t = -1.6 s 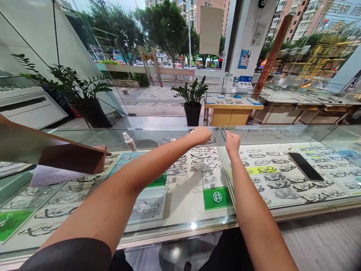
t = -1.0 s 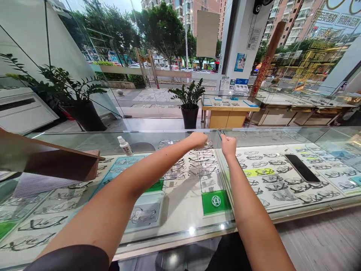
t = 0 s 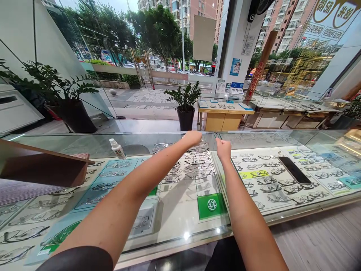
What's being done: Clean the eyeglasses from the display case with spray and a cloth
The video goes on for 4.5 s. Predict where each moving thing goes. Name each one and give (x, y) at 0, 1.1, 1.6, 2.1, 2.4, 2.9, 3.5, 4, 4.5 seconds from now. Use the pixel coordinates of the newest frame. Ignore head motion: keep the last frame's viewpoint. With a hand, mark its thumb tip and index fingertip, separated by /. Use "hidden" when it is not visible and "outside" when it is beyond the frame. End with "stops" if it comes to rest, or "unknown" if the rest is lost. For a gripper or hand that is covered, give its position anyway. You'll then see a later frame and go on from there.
thin metal-framed eyeglasses: (200, 143) (138, 158) (139, 160) (143, 158) (149, 154) (143, 160) (143, 156) (140, 158) (139, 163)
beige cleaning cloth: hidden (73, 180) (74, 183) (79, 181) (84, 179) (79, 184) (76, 196) (70, 184) (69, 188)
left hand: (199, 144)/(199, 142) (131, 162)/(136, 163) (134, 169)/(141, 168) (132, 165)/(139, 166) (134, 166)/(139, 168) (135, 168)/(139, 171) (126, 161)/(131, 163) (127, 162)/(133, 163) (133, 171)/(140, 172)
right hand: (217, 139)/(222, 148) (136, 170)/(141, 170) (139, 173)/(144, 176) (149, 165)/(152, 168) (166, 153)/(167, 151) (148, 172)/(137, 165) (157, 166)/(157, 167) (147, 176)/(149, 172) (136, 180)/(135, 169)

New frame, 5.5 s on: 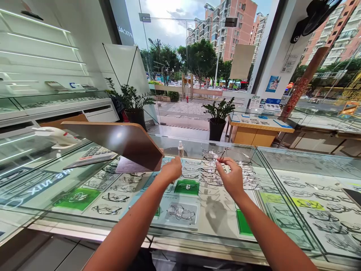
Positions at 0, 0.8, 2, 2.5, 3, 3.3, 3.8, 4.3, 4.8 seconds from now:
thin metal-framed eyeglasses: (222, 159) (239, 128) (215, 131) (224, 129) (223, 130) (225, 127) stops
small clear spray bottle: (180, 149) (194, 121) (200, 132) (208, 134) (205, 128) (196, 122) (188, 142) (186, 145) (187, 148)
beige cleaning cloth: (166, 162) (174, 170) stops
left hand: (181, 167)/(180, 165) (201, 125)/(198, 126) (209, 122)/(206, 143) (218, 131)/(205, 150) (212, 125)/(210, 145) (198, 128)/(200, 128) (189, 146)/(187, 144) (187, 150)/(185, 146) (192, 144)/(183, 134)
right hand: (217, 163)/(216, 163) (239, 129)/(235, 136) (213, 139)/(206, 148) (226, 126)/(219, 130) (226, 125)/(218, 129) (224, 126)/(216, 131) stops

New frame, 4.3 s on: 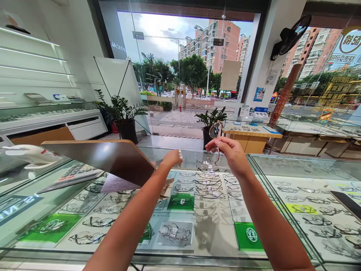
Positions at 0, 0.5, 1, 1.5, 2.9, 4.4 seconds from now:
beige cleaning cloth: (167, 187) (167, 187) (167, 187) (165, 192) (170, 181) (193, 157)
left hand: (181, 162)/(179, 158) (186, 156)/(176, 146) (190, 143)/(181, 132) (170, 185)/(172, 180) (177, 163)/(177, 167) (198, 142)/(198, 143)

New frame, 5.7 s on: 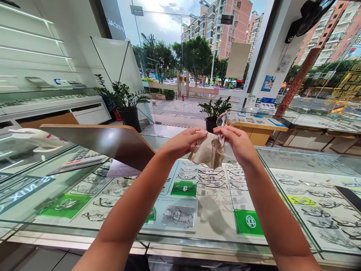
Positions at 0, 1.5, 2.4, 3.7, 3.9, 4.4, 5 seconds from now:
beige cleaning cloth: (208, 151) (214, 150) (215, 143) (214, 146) (215, 147) (213, 144) (215, 147)
left hand: (210, 133)/(204, 138) (222, 138)/(220, 147) (220, 135)/(222, 137) (217, 130)/(221, 130) (215, 128)/(221, 130) (222, 136)/(219, 135) (222, 135)/(220, 138)

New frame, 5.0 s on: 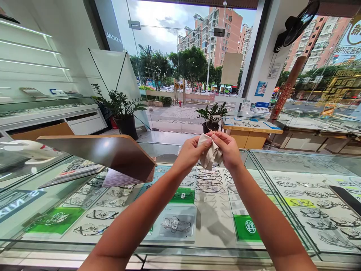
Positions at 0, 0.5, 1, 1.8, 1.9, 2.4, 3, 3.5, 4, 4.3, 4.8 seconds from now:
thin metal-framed eyeglasses: (216, 141) (217, 142) (216, 142) (216, 140) (215, 140) (213, 135) (210, 143) (210, 147) stops
beige cleaning cloth: (209, 152) (211, 152) (209, 154) (209, 153) (208, 153) (196, 140) (201, 142) (202, 144) stops
left hand: (215, 140)/(214, 143) (210, 136)/(213, 142) (212, 138)/(213, 142) (208, 135)/(206, 148) (208, 135)/(207, 147) (189, 120)/(196, 131) (202, 131)/(203, 136) (211, 141)/(208, 138) (203, 131)/(202, 140) (203, 134)/(205, 138) (207, 136)/(203, 141)
right hand: (212, 136)/(209, 135) (213, 137)/(210, 136) (212, 137)/(208, 136) (213, 137)/(211, 135) (215, 135)/(213, 133) (216, 137)/(214, 140) (208, 143)/(206, 144) (206, 148)/(204, 146) (203, 148)/(201, 147) (209, 145)/(208, 148) (205, 150)/(205, 150)

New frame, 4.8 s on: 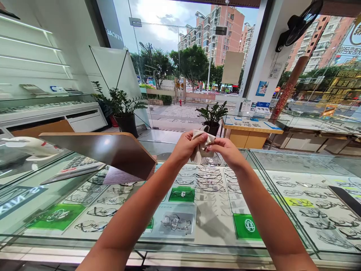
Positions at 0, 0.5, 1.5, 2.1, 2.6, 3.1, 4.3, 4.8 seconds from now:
thin metal-framed eyeglasses: (209, 146) (209, 146) (207, 144) (218, 137) (220, 151) (220, 152) (207, 127) (207, 126)
beige cleaning cloth: (201, 145) (202, 146) (199, 145) (188, 140) (192, 141) (194, 142) (180, 133) (180, 133)
left hand: (208, 135)/(204, 140) (208, 133)/(204, 140) (201, 127)/(201, 139) (194, 125)/(194, 128) (210, 152)/(206, 126) (212, 157)/(214, 133) (200, 134)/(194, 116) (202, 132)/(189, 116)
right hand: (206, 149)/(206, 148) (207, 148)/(206, 147) (203, 145)/(207, 150) (219, 137)/(219, 141) (219, 143)/(220, 149) (221, 147)/(224, 153) (219, 137)/(225, 118) (221, 135)/(227, 120)

